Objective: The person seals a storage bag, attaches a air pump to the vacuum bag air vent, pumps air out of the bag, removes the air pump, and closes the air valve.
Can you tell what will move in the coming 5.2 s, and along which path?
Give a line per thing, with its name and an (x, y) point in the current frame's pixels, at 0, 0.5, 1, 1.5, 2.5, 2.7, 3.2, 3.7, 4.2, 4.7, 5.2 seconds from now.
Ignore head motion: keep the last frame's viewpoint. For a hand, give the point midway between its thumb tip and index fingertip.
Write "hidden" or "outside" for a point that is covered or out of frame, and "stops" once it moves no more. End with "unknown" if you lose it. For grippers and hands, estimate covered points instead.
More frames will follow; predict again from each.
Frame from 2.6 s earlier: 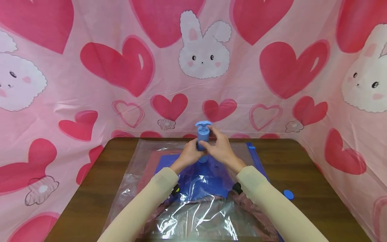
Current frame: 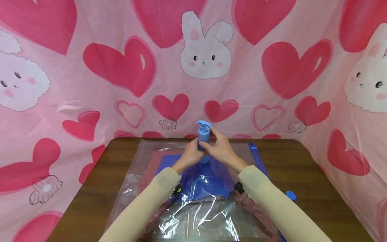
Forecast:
right hand: (201, 135) (203, 135) (204, 128) (201, 126) (203, 98) (204, 88) (206, 89) (205, 124) (209, 82) (205, 117) (204, 98)

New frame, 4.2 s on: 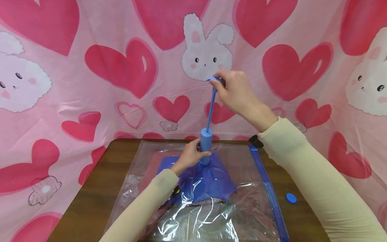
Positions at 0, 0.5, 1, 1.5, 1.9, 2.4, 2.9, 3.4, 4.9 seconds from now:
right hand: (210, 85) (205, 119) (204, 101) (205, 111) (204, 125) (206, 84) (204, 106) (202, 128) (204, 120)

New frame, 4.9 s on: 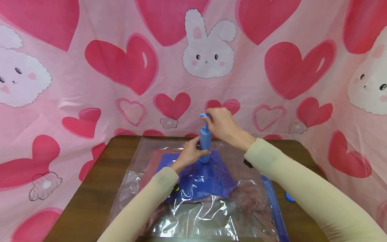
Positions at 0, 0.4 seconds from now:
right hand: (205, 118) (206, 81)

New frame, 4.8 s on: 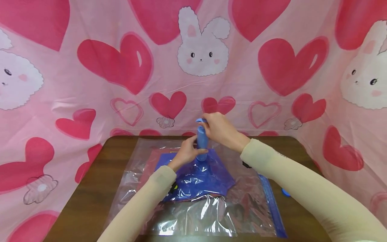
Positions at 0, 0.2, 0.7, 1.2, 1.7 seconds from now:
right hand: (201, 124) (200, 117) (203, 86) (200, 122) (204, 79)

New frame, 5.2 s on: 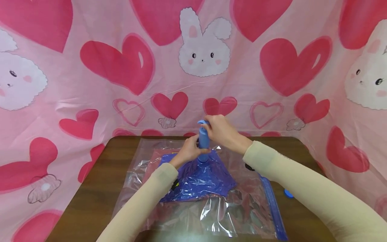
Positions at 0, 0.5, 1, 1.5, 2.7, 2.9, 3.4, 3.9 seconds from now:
right hand: (202, 125) (204, 105) (203, 110) (203, 121) (201, 125) (202, 129) (201, 131) (202, 133)

